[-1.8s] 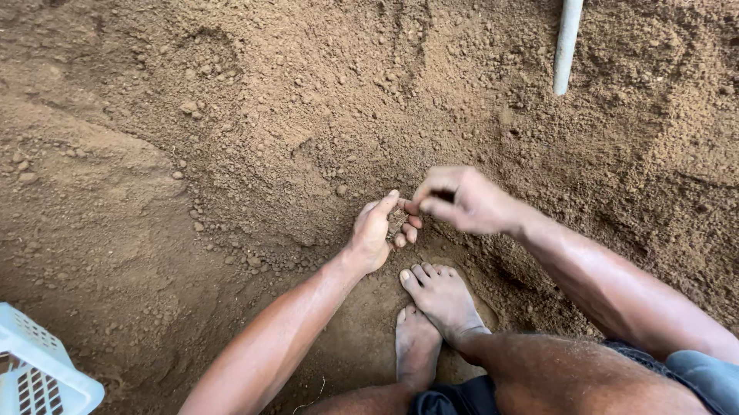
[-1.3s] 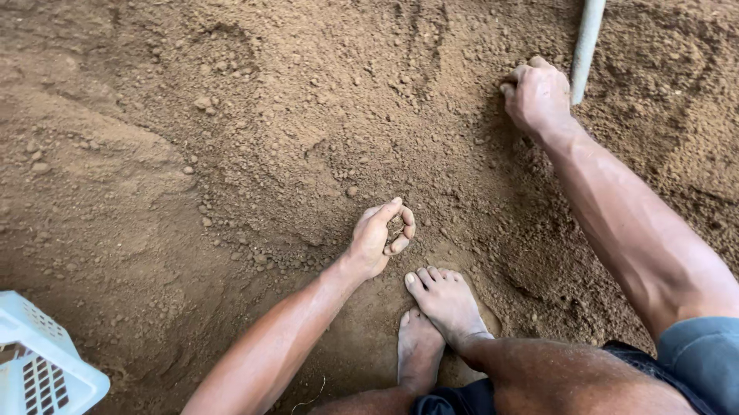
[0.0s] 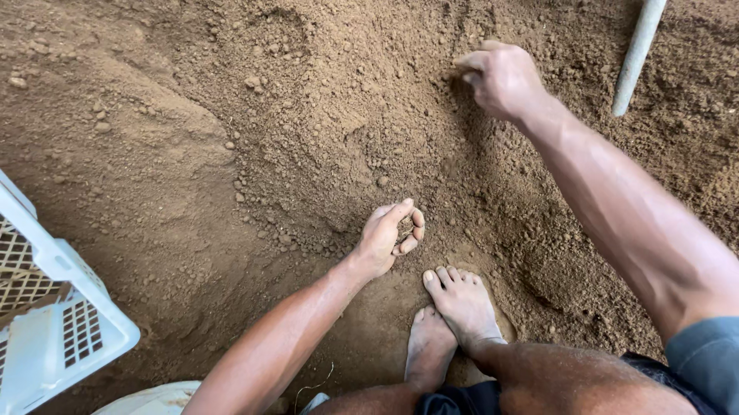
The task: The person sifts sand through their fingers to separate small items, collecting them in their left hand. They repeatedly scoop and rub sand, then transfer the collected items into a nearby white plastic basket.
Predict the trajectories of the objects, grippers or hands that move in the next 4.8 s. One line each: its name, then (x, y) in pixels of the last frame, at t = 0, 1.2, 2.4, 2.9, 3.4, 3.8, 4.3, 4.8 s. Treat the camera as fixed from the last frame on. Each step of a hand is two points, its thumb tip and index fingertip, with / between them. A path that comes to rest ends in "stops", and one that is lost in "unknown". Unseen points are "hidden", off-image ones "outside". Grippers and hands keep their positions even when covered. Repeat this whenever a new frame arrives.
handful of small brown bits: (405, 231) (393, 236) (404, 186) (400, 179) (407, 180) (419, 179) (419, 179) (413, 181)
left hand: (407, 202)/(419, 223) (393, 206)/(406, 225) (400, 152)/(417, 174) (396, 145)/(415, 164) (405, 144)/(423, 165) (418, 147)/(435, 168) (418, 146)/(435, 168) (410, 149)/(427, 169)
right hand: (469, 74)/(462, 67) (458, 136)/(455, 140) (487, 161)/(453, 143) (531, 87)/(517, 86) (527, 99)/(524, 97) (543, 116)/(543, 117) (561, 111)/(547, 98) (519, 103)/(514, 98)

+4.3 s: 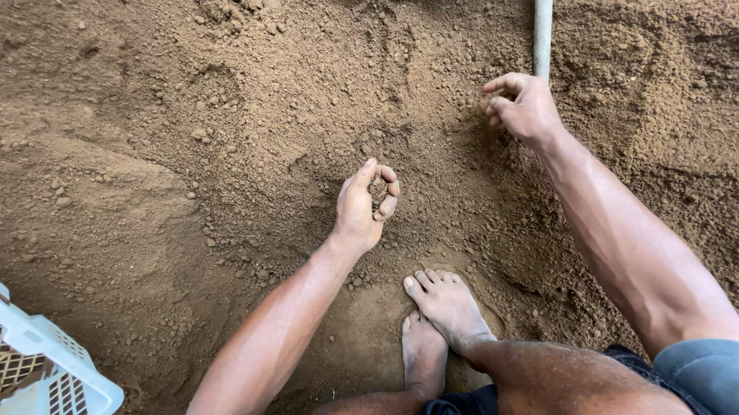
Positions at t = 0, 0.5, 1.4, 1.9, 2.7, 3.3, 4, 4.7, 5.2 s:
handful of small brown bits: (378, 193) (374, 195) (371, 198) (374, 194) (418, 170) hidden hidden hidden hidden
left hand: (370, 163)/(389, 179) (364, 167)/(384, 181) (362, 171)/(381, 185) (362, 164)/(387, 178) (411, 135)/(425, 160) (567, 86)/(556, 135) outside outside (426, 100)/(434, 123)
right hand: (498, 106)/(483, 98) (464, 107)/(459, 104) (443, 105)/(438, 103) (432, 111)/(431, 112) (464, 175)/(465, 176) outside outside outside (408, 300)/(402, 284)

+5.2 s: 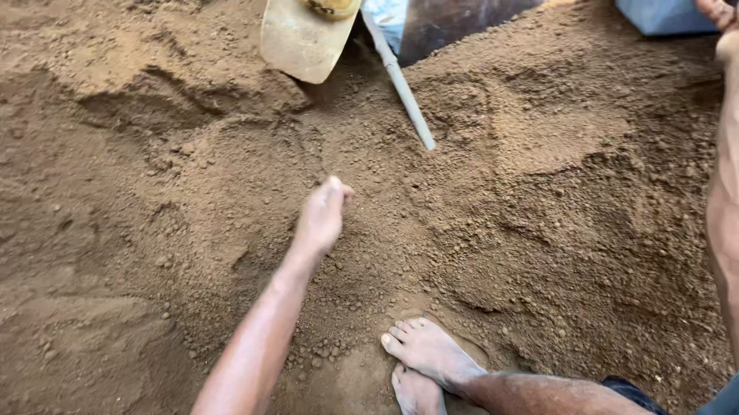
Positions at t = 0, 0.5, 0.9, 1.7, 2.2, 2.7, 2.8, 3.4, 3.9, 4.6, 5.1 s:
gray plastic tub of debris: (672, 12) outside hidden hidden hidden hidden hidden hidden hidden hidden hidden
left hand: (332, 184)/(351, 197) (406, 312)/(416, 288) (352, 258)/(356, 250) (196, 304)/(188, 294) (326, 363)/(307, 379) (370, 306)/(352, 289) (381, 312)/(368, 281) (357, 294)/(361, 293) (337, 255)/(338, 248) (362, 287)/(369, 269) (365, 285)/(371, 273)
right hand: (402, 359)/(392, 345) (462, 205)/(458, 199) (417, 305)/(417, 299) (351, 394)/(315, 392) (349, 277)/(343, 282) (316, 204)/(326, 214) (320, 201)/(325, 209) (357, 229)/(349, 234) (378, 218)/(385, 219) (362, 229)/(361, 232) (378, 230)/(376, 231)

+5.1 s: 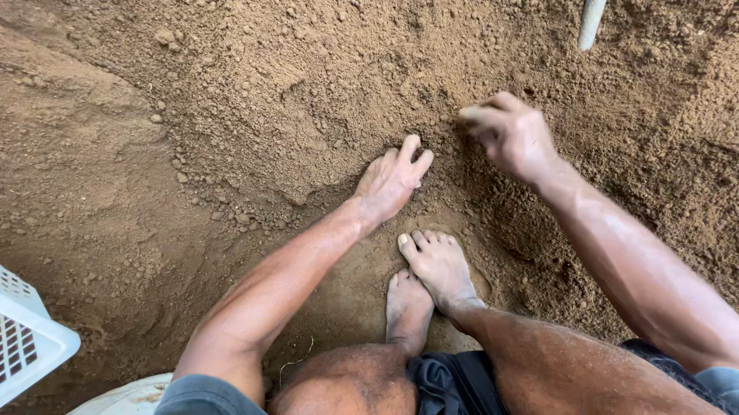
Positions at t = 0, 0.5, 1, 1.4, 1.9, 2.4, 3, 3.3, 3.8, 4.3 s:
left hand: (406, 174)/(421, 164) (407, 164)/(411, 170) (389, 186)/(407, 174) (393, 190)/(393, 190) (385, 189)/(371, 169) (434, 185)/(425, 137) (430, 160)/(433, 160) (445, 108)/(418, 129) (413, 81)/(427, 79) (430, 67)/(450, 20)
right hand: (469, 123)/(462, 121) (467, 120)/(477, 127) (438, 99)/(436, 104) (396, 164)/(371, 138) (476, 105)/(445, 100) (509, 61)/(497, 44) (486, 144)/(466, 138) (489, 91)/(489, 100) (465, 112)/(459, 113) (438, 135)/(419, 129)

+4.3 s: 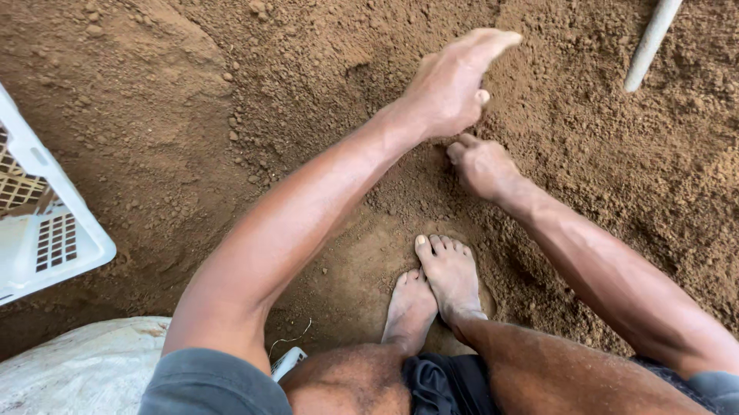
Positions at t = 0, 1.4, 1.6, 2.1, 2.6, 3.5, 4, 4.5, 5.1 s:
tiny brown fragment: hidden hidden hidden (456, 128) (443, 156) (446, 157) hidden hidden hidden
left hand: (487, 82)/(514, 43) (409, 197)/(397, 197) (410, 201)/(396, 199) (415, 183)/(409, 184) (438, 158)/(440, 153) (443, 159)/(438, 156) (463, 142)/(463, 137) (437, 155)/(435, 153) (412, 171)/(414, 170)
right hand: (473, 154)/(455, 144) (481, 113)/(482, 117) (463, 126)/(474, 125) (459, 126)/(457, 126) (449, 158)/(446, 154) (454, 168)/(448, 161) (443, 251)/(443, 231) (436, 259)/(436, 239) (431, 261)/(433, 249)

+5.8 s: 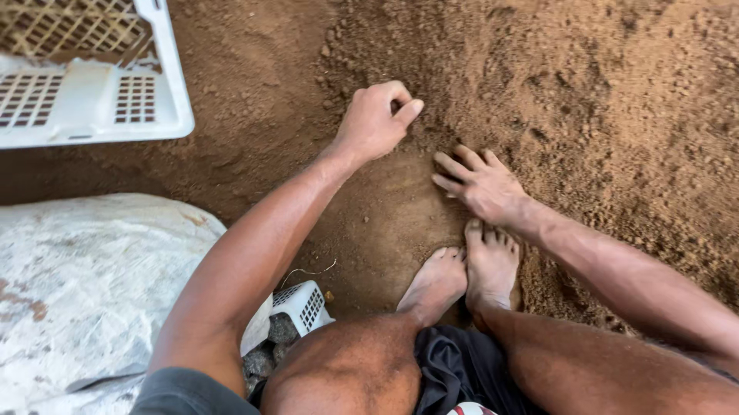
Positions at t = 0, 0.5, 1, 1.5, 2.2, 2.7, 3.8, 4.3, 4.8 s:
left hand: (416, 107)/(407, 118) (423, 138)/(373, 117) (423, 103)/(439, 118) (474, 56)/(469, 82) (613, 46)/(630, 30) (578, 118)/(571, 38) (529, 85)/(518, 87) (526, 130)/(518, 67) (584, 122)/(584, 119)
right hand: (466, 196)/(439, 176) (563, 87)/(566, 95) outside (549, 12)/(548, 23) (722, 75)/(693, 51) (630, 78)/(635, 52) (571, 142)/(573, 93) (721, 95)/(705, 70) outside/(732, 87)

